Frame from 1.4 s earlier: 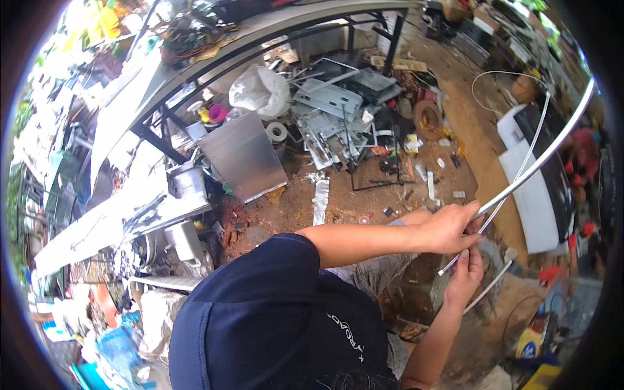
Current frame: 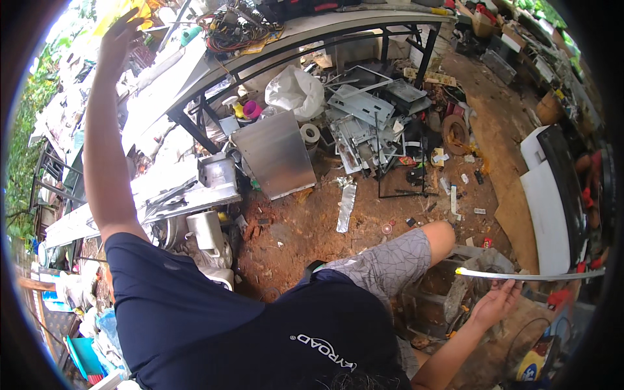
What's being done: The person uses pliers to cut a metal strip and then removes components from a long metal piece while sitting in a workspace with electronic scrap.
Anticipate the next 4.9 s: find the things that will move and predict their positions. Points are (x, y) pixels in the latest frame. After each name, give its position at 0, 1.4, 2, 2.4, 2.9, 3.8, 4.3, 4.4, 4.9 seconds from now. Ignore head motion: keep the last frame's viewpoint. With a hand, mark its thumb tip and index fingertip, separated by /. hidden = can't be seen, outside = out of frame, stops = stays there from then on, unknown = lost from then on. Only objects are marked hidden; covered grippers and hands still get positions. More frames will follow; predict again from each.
long silver metal strip: (531, 277) (510, 285) (482, 261) (485, 258) (488, 256) (486, 258) (492, 257) (494, 255) (493, 238)
left hand: (133, 22)/(138, 12) (168, 55)/(164, 56) (487, 269)/(491, 263) (483, 278)/(484, 272) (498, 207)/(497, 210) (496, 205)/(499, 216) (493, 203)/(495, 211) (494, 202)/(497, 211) (502, 216)/(505, 224)
right hand: (512, 285)/(516, 273) (495, 297)/(499, 287) (455, 304)/(454, 297) (447, 319)/(448, 310) (457, 334)/(460, 322) (450, 322)/(448, 320) (451, 321)/(452, 319) (451, 322)/(453, 321) (451, 310)/(460, 304)

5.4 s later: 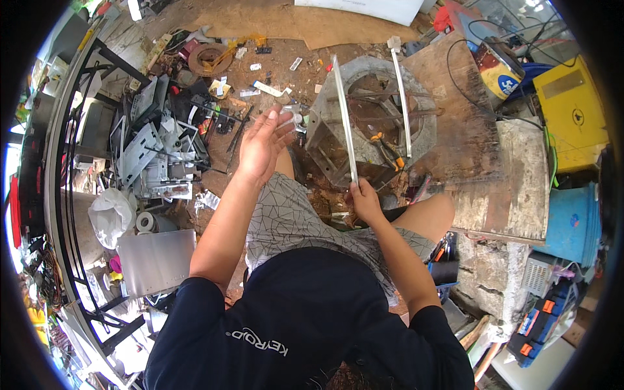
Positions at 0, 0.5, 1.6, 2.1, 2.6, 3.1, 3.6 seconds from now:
long silver metal strip: (345, 119) (248, 102) (165, 258) stops
long silver metal strip: (403, 102) (403, 102) (403, 102) (403, 97) (427, 103) (481, 144) (418, 85)
orange and black cutting pliers: (386, 149) (386, 149) (386, 149) (386, 149) (386, 149) (370, 143) (370, 152)
left hand: (270, 112)/(279, 107) (233, 109)/(247, 97) (148, 240)/(150, 251) (157, 197)/(152, 195) (342, 120)/(339, 100) (359, 163)/(362, 151) (369, 172)/(363, 155)
right hand: (352, 183)/(351, 190) (315, 182)/(311, 172) (411, 160)/(421, 153) (401, 140)/(409, 136) (428, 145)/(434, 140) (453, 170)/(457, 168) (414, 176)/(415, 172)

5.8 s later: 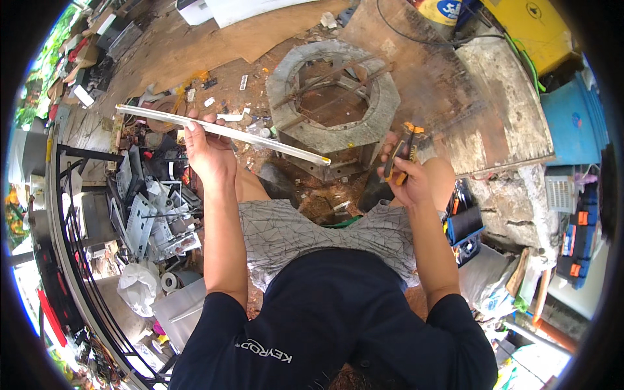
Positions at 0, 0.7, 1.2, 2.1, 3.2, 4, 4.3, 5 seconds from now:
long silver metal strip: (224, 132) (245, 130) (241, 124) (232, 123) (244, 131) stops
orange and black cutting pliers: (405, 149) (364, 195) (359, 193) (355, 195) (365, 195) (357, 193) (356, 193) (354, 198)
thin black wire: hidden (306, 229) (338, 207) (338, 210) (307, 226) (326, 238) stops
left hand: (191, 123)/(195, 112) (210, 102)/(225, 94) (206, 98)/(219, 87) (203, 106)/(221, 91) (205, 105)/(221, 95) stops
right hand: (398, 160)/(390, 138) (371, 208)/(365, 179) (375, 206)/(364, 174) (374, 207)/(362, 177) (361, 204)/(367, 191) (367, 206)/(364, 179) (368, 205)/(363, 176) (361, 210)/(364, 191)

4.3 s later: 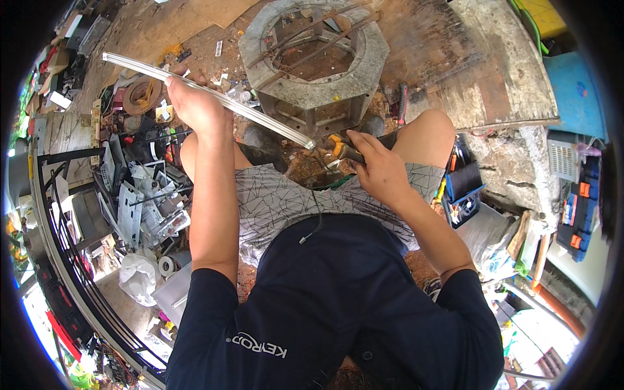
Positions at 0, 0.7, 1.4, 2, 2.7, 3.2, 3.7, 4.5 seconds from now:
long silver metal strip: (211, 95) (210, 92) (219, 98) (210, 97) outside (338, 32) (281, 61) (270, 58)
orange and black cutting pliers: (345, 150) (344, 156) (340, 167) (363, 145) (479, 66) (386, 179) (379, 200) (386, 197)
thin black wire: (317, 203) (320, 203) (302, 202) (295, 187) hidden hidden hidden hidden
left hand: (169, 80)/(186, 67) (169, 78)/(185, 64) (175, 77)/(192, 62) (164, 78)/(181, 63) outside (303, 36)/(291, 46) (298, 59)/(265, 63) (296, 69)/(263, 59)
right hand: (361, 163)/(353, 131) (353, 169)/(355, 148) (343, 176)/(341, 155) (359, 161)/(357, 145) (464, 81)/(457, 62) (400, 185)/(377, 170) (382, 227)/(365, 196) (379, 231)/(359, 196)

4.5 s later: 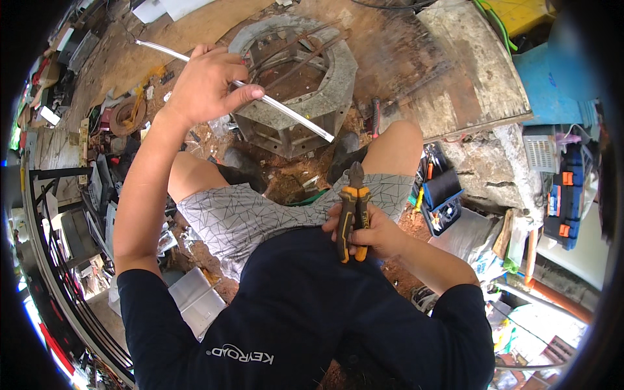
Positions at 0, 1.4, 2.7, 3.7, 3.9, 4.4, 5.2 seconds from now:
long silver metal strip: (239, 84) (242, 87) (254, 89) (267, 92) (265, 102) (261, 103) (259, 81)
orange and black cutting pliers: (354, 207) (339, 193) (347, 191) (370, 175) (368, 177) (368, 179) (354, 179)
left hand: (261, 93)/(233, 84) (266, 99)/(232, 90) (287, 104)/(246, 88) (277, 97)/(270, 95) (288, 102)/(288, 100) (302, 108)/(287, 107) (314, 122)/(286, 107)
right hand: (349, 240)/(328, 208) (349, 233)/(323, 197) (359, 220)/(337, 209) (371, 205)/(353, 177) (371, 206)/(353, 176) (371, 208)/(352, 178) (361, 206)/(344, 182)

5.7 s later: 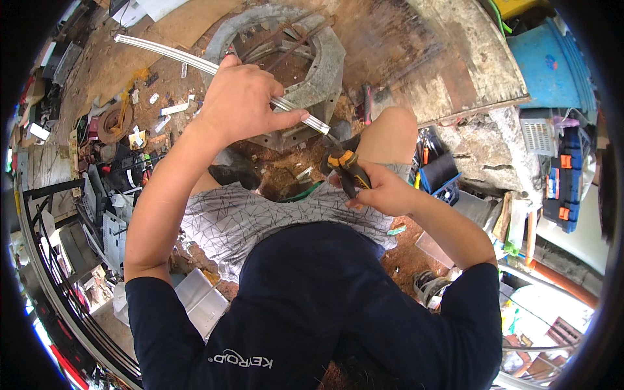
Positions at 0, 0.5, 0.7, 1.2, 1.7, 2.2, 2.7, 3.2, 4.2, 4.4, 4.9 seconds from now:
long silver metal strip: (232, 74) (222, 68) (205, 62) (206, 58) (200, 62) (214, 69) (203, 62) (202, 79) (254, 113) (249, 83) (245, 54)
orange and black cutting pliers: (346, 168) (348, 166) (351, 161) (344, 169) (344, 168) (341, 165) (341, 165) (345, 150) (363, 118) (384, 112) (346, 143)
left hand: (298, 117)/(265, 105) (302, 118)/(269, 105) (303, 121)/(267, 107) (304, 121)/(268, 109) (301, 121)/(262, 108) (297, 118)/(263, 100) (297, 117)/(264, 104) (297, 115)/(258, 106) (301, 89)/(258, 121) (283, 50)/(254, 92) (258, 13)/(245, 63)
right hand: (356, 196)/(336, 176) (358, 197)/(340, 176) (362, 196)/(344, 178) (353, 196)/(334, 170) (356, 199)/(335, 172) (348, 197)/(326, 167) (352, 195)/(330, 175) (356, 166)/(351, 153) (376, 133)/(373, 108) (378, 130)/(375, 105) (338, 171)/(332, 141)

